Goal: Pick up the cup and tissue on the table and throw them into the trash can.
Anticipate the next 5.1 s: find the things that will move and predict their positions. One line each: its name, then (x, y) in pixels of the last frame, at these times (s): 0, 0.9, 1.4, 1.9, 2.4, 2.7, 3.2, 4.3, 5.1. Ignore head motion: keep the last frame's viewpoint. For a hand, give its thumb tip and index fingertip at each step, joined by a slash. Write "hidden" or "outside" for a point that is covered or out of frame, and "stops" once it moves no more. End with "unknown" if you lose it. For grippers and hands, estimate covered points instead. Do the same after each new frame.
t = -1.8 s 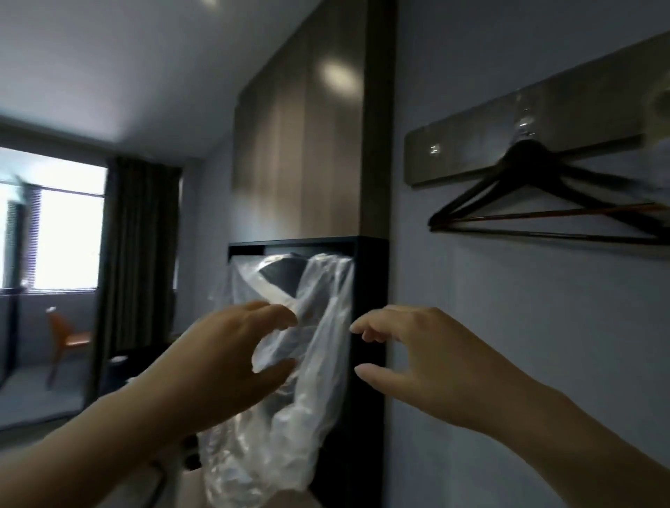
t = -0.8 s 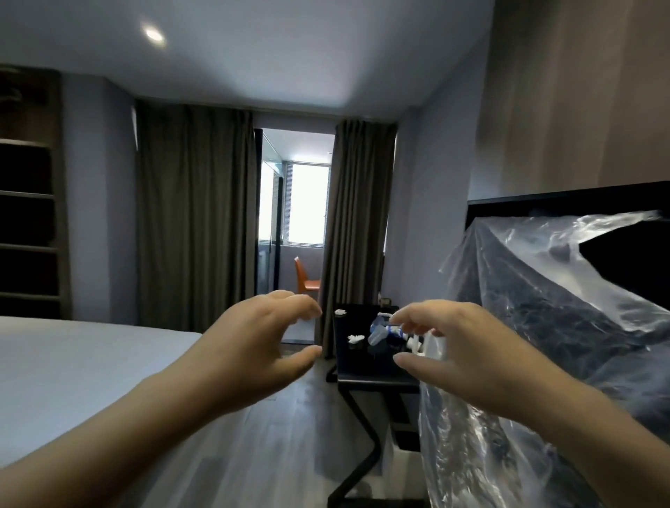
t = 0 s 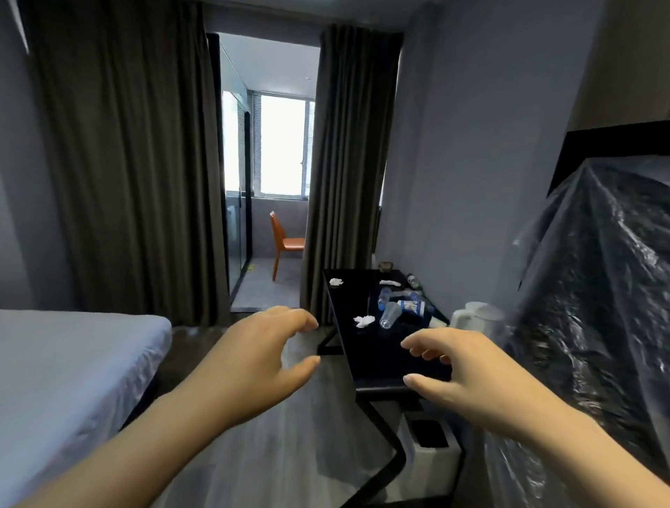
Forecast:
clear plastic cup with straw: (390, 315) (390, 315) (390, 315) (390, 315) (390, 315) (390, 315) (389, 314) (391, 330) (393, 337)
crumpled white tissue: (363, 320) (363, 320) (363, 320) (363, 320) (363, 320) (363, 320) (363, 320) (367, 323) (381, 320)
left hand: (325, 355)/(326, 320) (326, 280)/(329, 273) (322, 268)/(327, 264) (348, 265)/(351, 263) (365, 271)/(370, 269) (365, 273)/(371, 273) (360, 282)/(365, 283) (366, 316)/(376, 317) (379, 315)/(384, 314)
right hand: (402, 378)/(394, 343) (354, 291)/(356, 285) (346, 280)/(351, 278) (370, 276)/(375, 274) (385, 285)/(391, 284) (382, 289)/(389, 291) (381, 305)/(397, 308) (384, 317)/(400, 323) (386, 323)/(403, 330)

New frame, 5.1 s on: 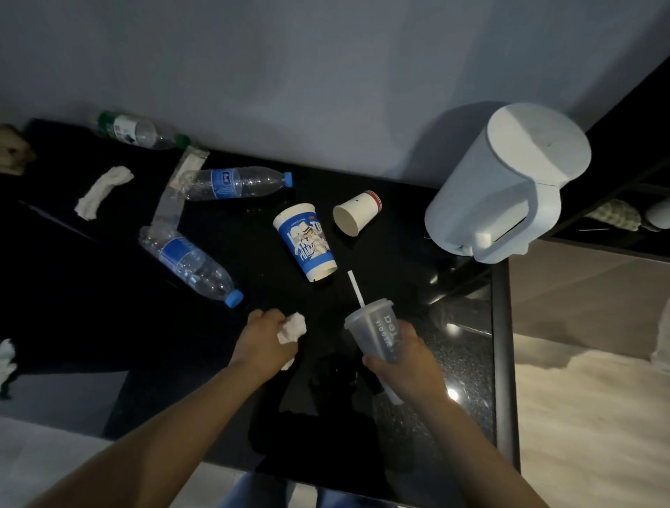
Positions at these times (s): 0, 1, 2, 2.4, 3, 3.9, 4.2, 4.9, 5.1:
clear plastic cup with straw: (378, 344) (410, 308) (348, 396) outside hidden hidden hidden hidden hidden
crumpled white tissue: (291, 331) (307, 231) (124, 255) (141, 398) hidden hidden hidden hidden hidden
blue and white paper coffee cup: (306, 242) (313, 224) (184, 263) (251, 500) hidden hidden hidden hidden hidden
left hand: (294, 343)/(287, 319) (345, 250)/(303, 206) (163, 314)/(161, 260) outside/(186, 452) unknown
right hand: (364, 358)/(390, 322) (395, 317)/(421, 290) (298, 409)/(357, 375) outside unknown

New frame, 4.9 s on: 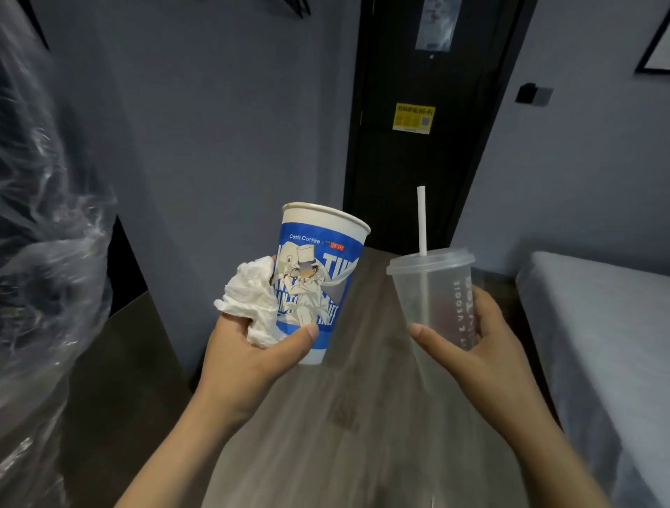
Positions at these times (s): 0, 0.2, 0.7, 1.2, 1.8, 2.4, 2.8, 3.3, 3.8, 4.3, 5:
clear plastic cup with straw: (438, 312) (393, 253) (344, 182) (356, 152) (344, 143) (316, 149) (312, 176) (305, 222) (304, 253) (301, 267) (298, 273)
crumpled white tissue: (251, 297) (259, 244) (261, 184) (295, 152) (295, 145) (281, 149) (283, 169) (280, 220) (279, 256) (277, 268) (279, 274)
blue and white paper coffee cup: (315, 281) (306, 233) (294, 178) (319, 149) (314, 143) (295, 146) (294, 166) (287, 219) (286, 255) (282, 266) (283, 271)
left hand: (317, 335)/(296, 270) (307, 263)/(289, 223) (289, 193)/(285, 175) (318, 154)/(308, 144) (314, 144)/(308, 141) (295, 145)/(289, 144) (297, 170)/(293, 162) (291, 218)/(283, 216) (290, 254)/(283, 254) (286, 267)/(281, 268) (287, 271)/(276, 274)
right hand: (414, 331)/(450, 275) (379, 266)/(406, 230) (337, 193)/(356, 172) (350, 163)/(363, 148) (340, 151)/(348, 142) (313, 153)/(318, 150) (309, 178)/(313, 175) (302, 218)/(307, 222) (299, 249)/(307, 252) (299, 264)/(303, 263) (294, 268)/(303, 267)

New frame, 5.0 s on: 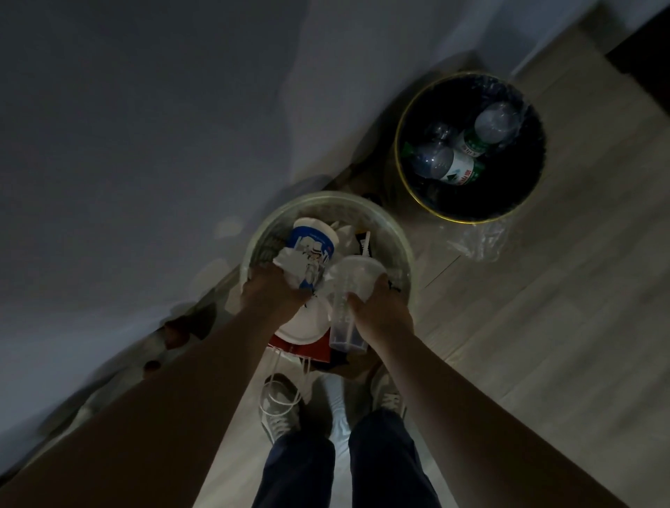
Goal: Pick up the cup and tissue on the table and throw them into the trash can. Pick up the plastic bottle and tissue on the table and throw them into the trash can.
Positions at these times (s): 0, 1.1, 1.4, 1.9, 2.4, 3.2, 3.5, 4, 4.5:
crumpled white tissue: (290, 264) outside outside hidden hidden hidden hidden hidden hidden
blue and white paper coffee cup: (311, 251) outside outside hidden hidden hidden hidden hidden hidden

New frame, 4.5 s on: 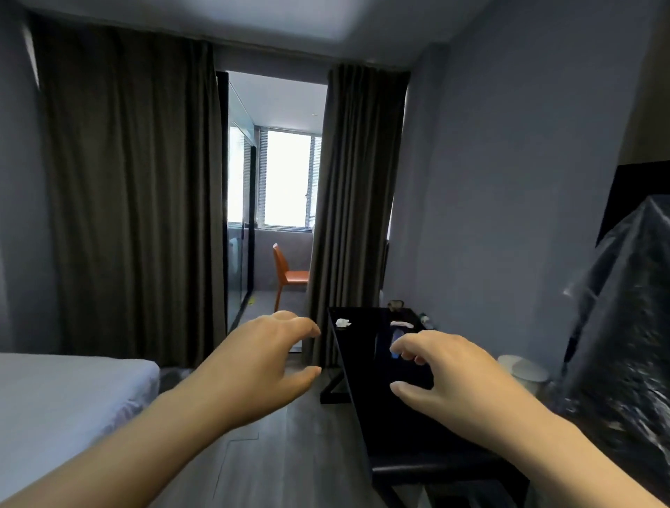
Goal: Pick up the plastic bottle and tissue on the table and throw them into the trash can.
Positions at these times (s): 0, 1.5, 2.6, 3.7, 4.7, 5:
crumpled white tissue: (343, 323) (343, 323) (343, 323) (344, 323) (373, 321) (391, 320)
left hand: (329, 362)/(334, 321) (316, 282)/(320, 278) (330, 292)/(338, 292) (344, 319)/(353, 319) (373, 316)/(374, 317) (392, 317)/(389, 315)
right hand: (387, 376)/(381, 341) (336, 287)/(341, 283) (346, 289)/(353, 290) (369, 304)/(375, 307) (386, 319)/(395, 322) (392, 334)/(408, 336)

